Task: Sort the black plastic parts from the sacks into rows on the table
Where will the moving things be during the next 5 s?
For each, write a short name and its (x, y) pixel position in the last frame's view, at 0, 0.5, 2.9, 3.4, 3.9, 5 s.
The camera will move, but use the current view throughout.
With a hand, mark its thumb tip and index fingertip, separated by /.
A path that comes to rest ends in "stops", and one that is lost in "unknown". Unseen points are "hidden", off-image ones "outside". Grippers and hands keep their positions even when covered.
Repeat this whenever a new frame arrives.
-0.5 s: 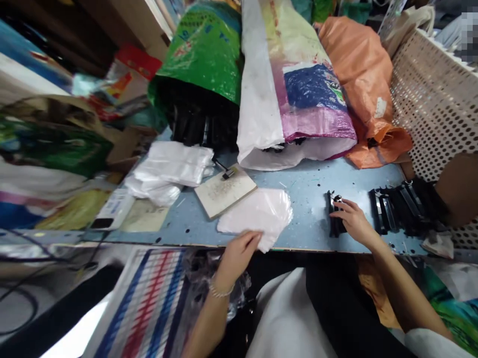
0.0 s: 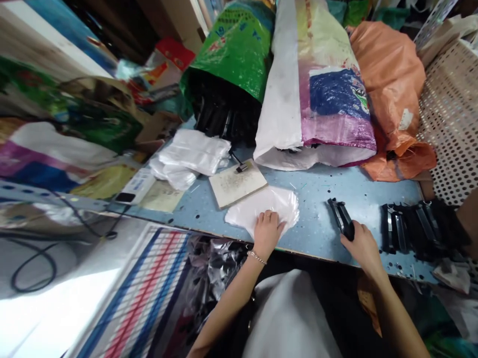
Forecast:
black plastic parts bundle: (341, 219) (290, 200) hidden hidden hidden hidden
left hand: (281, 220)/(279, 220) (270, 213)/(269, 216) (292, 154)/(291, 145) unknown
right hand: (341, 234)/(348, 222) (299, 211)/(288, 209) unknown

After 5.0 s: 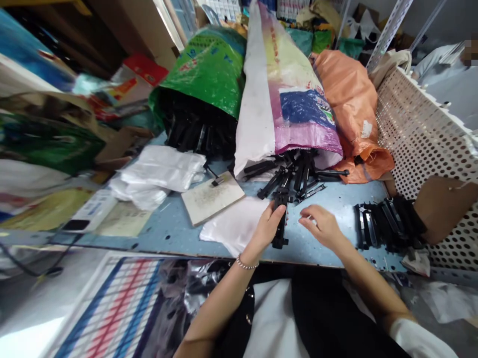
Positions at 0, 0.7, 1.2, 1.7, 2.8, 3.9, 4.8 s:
black plastic parts bundle: (279, 223) (283, 222) (308, 235) stops
black plastic parts bundle: hidden hidden hidden (292, 216) (316, 225) stops
black plastic parts bundle: hidden hidden hidden hidden (300, 195) (270, 224) (290, 243)
left hand: (285, 204)/(287, 209) (289, 209)/(284, 208) (296, 212)/(291, 200) (296, 208)/(289, 197) (299, 206)/(290, 190) (273, 213)/(273, 210) (290, 207)/(285, 192)
right hand: (294, 221)/(293, 217) (290, 240)/(294, 240) (299, 184)/(302, 188) (299, 194)/(302, 198) (312, 202)/(306, 196) (302, 198)/(300, 199) (299, 204)/(302, 201)

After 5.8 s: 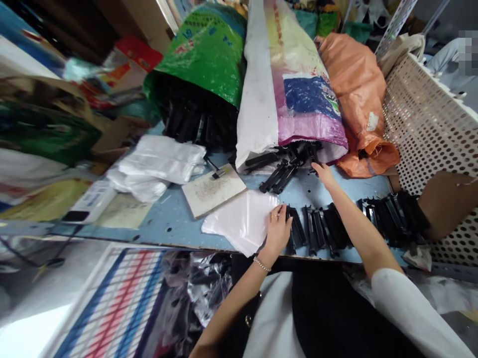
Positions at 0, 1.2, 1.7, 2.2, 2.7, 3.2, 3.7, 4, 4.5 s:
black plastic parts bundle: (336, 227) (336, 227) (332, 217) (335, 209) stops
black plastic parts bundle: (297, 228) (306, 219) stops
black plastic parts bundle: (286, 227) (294, 219) stops
black plastic parts bundle: hidden (277, 210) (283, 219) (264, 223) (290, 205) (279, 203) (264, 182) (278, 196) (268, 189)
left hand: (290, 216)/(286, 203) (276, 191)/(271, 191) (287, 205)/(283, 205) (248, 221)/(251, 212) (251, 221)/(247, 211) (255, 221)/(256, 221) (253, 226)/(253, 221) (253, 215)/(250, 219) (245, 216)/(239, 215)
right hand: (312, 162)/(311, 168) (280, 234)/(289, 234) (330, 215)/(334, 203) (272, 249)/(274, 235) (293, 222)/(291, 219) (287, 213)/(280, 217) (265, 197)/(263, 197) (285, 207)/(278, 210) (272, 198)/(266, 200)

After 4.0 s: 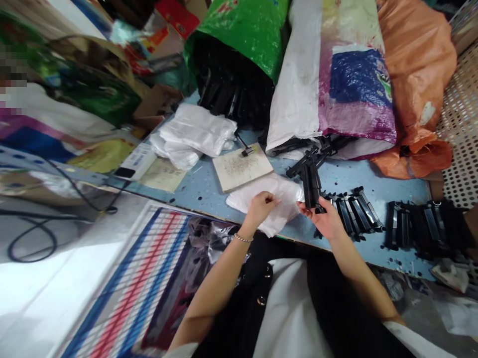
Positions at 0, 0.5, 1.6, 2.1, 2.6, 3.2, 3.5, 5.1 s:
black plastic parts bundle: (338, 213) (338, 213) (338, 213) (338, 213) (338, 213) (338, 213) (338, 213) (327, 212)
black plastic parts bundle: (326, 212) (326, 212) (326, 212) (326, 212) (315, 212) (321, 199) (288, 185) hidden
black plastic parts bundle: (311, 185) (302, 176) (284, 207) (249, 238) hidden hidden hidden hidden
small clear plastic bag: (276, 204) (274, 206) (275, 201) (254, 232) hidden hidden hidden hidden
left hand: (278, 200)/(274, 203) (272, 199)/(266, 198) (267, 210)/(279, 194) (247, 257)/(257, 242) unknown
right hand: (317, 198)/(308, 200) (305, 186)/(297, 187) (294, 207)/(281, 219) (299, 238)/(298, 217) (319, 230)/(322, 208) (325, 215)/(317, 205) (295, 197)/(291, 192) (329, 226)/(332, 217)

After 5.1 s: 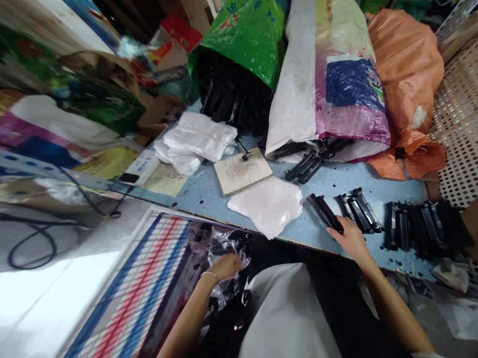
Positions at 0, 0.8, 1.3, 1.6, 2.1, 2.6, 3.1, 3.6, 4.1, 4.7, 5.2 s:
black plastic parts bundle: (366, 210) (366, 210) (366, 210) (366, 210) (366, 210) (366, 210) (366, 210) (366, 210) (366, 210) (366, 210) (344, 214)
black plastic parts bundle: (350, 213) (350, 213) (350, 213) (350, 213) (351, 213) (339, 214) (315, 212) (304, 219) (299, 222) (258, 257) hidden
black plastic parts bundle: (325, 213) (289, 181) (291, 215) (288, 201) (234, 280) hidden hidden hidden hidden hidden hidden
small clear plastic bag: hidden (275, 212) (274, 213) (284, 194) (237, 274) hidden hidden hidden hidden hidden hidden
small clear plastic bag: hidden hidden hidden hidden hidden hidden (277, 208) (276, 212) (280, 209) (256, 242) hidden
left hand: (253, 260)/(242, 269) (268, 204)/(275, 204) (269, 208)/(277, 192) (281, 228)/(290, 208) (230, 276)/(237, 269) (260, 258)/(257, 261) (282, 203)/(278, 207) (270, 203)/(277, 200) (276, 225)/(287, 209) (250, 273)/(262, 260) (250, 260)/(248, 259)
right hand: (328, 227)/(331, 218) (293, 192)/(290, 194) (304, 218)/(290, 232) (287, 214)/(287, 208) (348, 224)/(350, 212) (344, 227)/(350, 217) (323, 223)/(318, 229) (310, 219)/(294, 228) (304, 218)/(291, 228) (308, 253)/(300, 238) (352, 220)/(334, 213)

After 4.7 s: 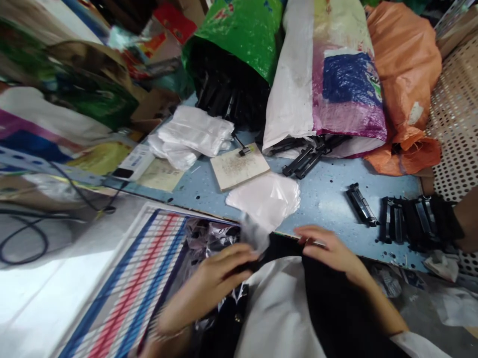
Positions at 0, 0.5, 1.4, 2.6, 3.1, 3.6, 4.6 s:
black plastic parts bundle: (361, 205) (342, 209) (290, 214) hidden hidden hidden hidden
black plastic parts bundle: hidden hidden hidden (307, 163) (321, 177) (333, 210) (329, 217)
small clear plastic bag: hidden (265, 201) (273, 210) (232, 276) hidden hidden hidden
left hand: (248, 266)/(260, 253) (249, 255)/(246, 254) (264, 204)/(272, 197) (240, 286)/(247, 272) (260, 249)/(258, 254) (340, 212)/(333, 205) (328, 208)/(325, 198)
right hand: (305, 246)/(297, 232) (349, 215)/(332, 208) (302, 219)/(288, 224) (304, 194)/(300, 186) (318, 185)/(321, 184) (343, 207)/(345, 206) (321, 169)/(326, 163)

